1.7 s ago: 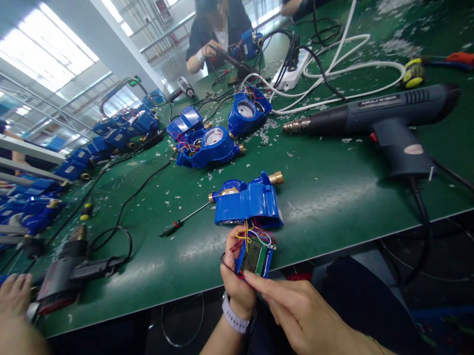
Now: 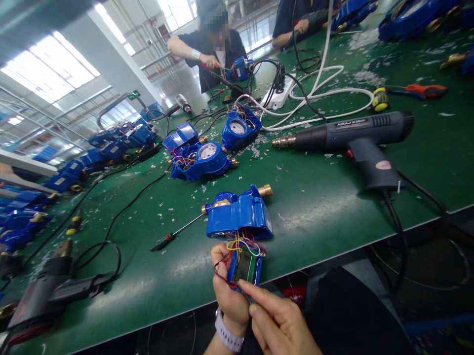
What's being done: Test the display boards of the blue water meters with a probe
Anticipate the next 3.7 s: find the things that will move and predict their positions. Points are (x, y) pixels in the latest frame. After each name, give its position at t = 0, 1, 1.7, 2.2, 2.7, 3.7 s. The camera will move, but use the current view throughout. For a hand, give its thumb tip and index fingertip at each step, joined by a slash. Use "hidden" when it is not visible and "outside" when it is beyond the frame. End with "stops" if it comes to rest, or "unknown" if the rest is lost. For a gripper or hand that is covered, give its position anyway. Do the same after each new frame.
LCD display board in blue cover: (245, 267) (243, 275) (245, 275) (245, 276) (244, 284) (277, 243)
blue water meter body: (238, 214) (238, 214) (238, 214) (238, 214) (238, 214) (238, 204)
green-handled screwdriver probe: hidden hidden hidden (267, 311) (283, 294) (315, 207)
left hand: (219, 261)/(226, 255) (222, 255)/(234, 249) (221, 256)/(232, 249) (224, 252)/(237, 249) (228, 249)/(249, 251) (254, 235)/(241, 218)

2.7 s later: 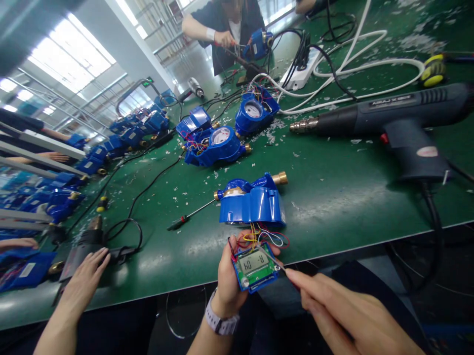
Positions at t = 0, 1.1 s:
LCD display board in blue cover: (256, 266) (291, 231)
blue water meter body: (250, 203) (251, 190)
green-handled screwdriver probe: (298, 278) (336, 196)
left hand: (240, 233)/(261, 236) (267, 221)/(254, 204)
right hand: (318, 300)/(283, 275) (442, 134)/(452, 117)

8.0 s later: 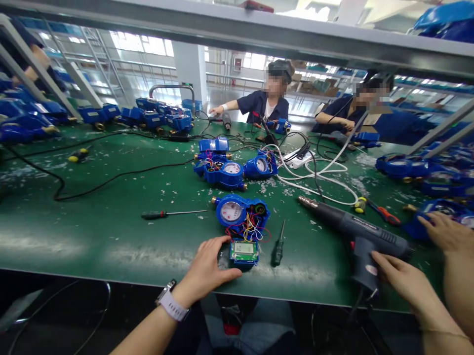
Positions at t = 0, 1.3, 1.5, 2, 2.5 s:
LCD display board in blue cover: (244, 251) (241, 257) (240, 255) (237, 255) (226, 280)
green-handled screwdriver probe: (279, 246) (281, 270) (300, 270) (278, 289) (258, 301)
left hand: (234, 269)/(230, 239) (230, 273)/(225, 250) (231, 274)/(227, 245) (237, 271)/(234, 243) (223, 299)/(221, 264)

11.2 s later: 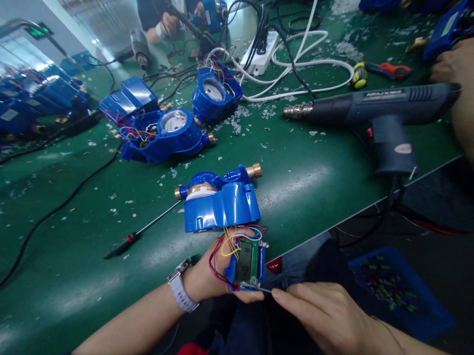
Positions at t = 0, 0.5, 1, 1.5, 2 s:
left hand: (262, 311)/(255, 236) (261, 301)/(256, 237) (262, 308)/(255, 238) (265, 310)/(258, 240) (265, 304)/(256, 239)
right hand: (303, 309)/(274, 298) (295, 313)/(242, 279) (282, 300)/(246, 271) (321, 318)/(266, 298) (294, 305)/(259, 287)

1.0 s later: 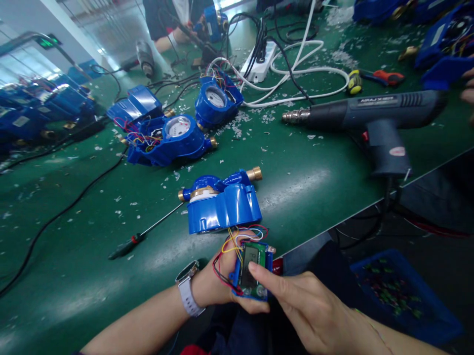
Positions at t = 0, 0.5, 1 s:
right hand: (284, 297)/(248, 269) (322, 315)/(268, 296) (295, 303)/(261, 286)

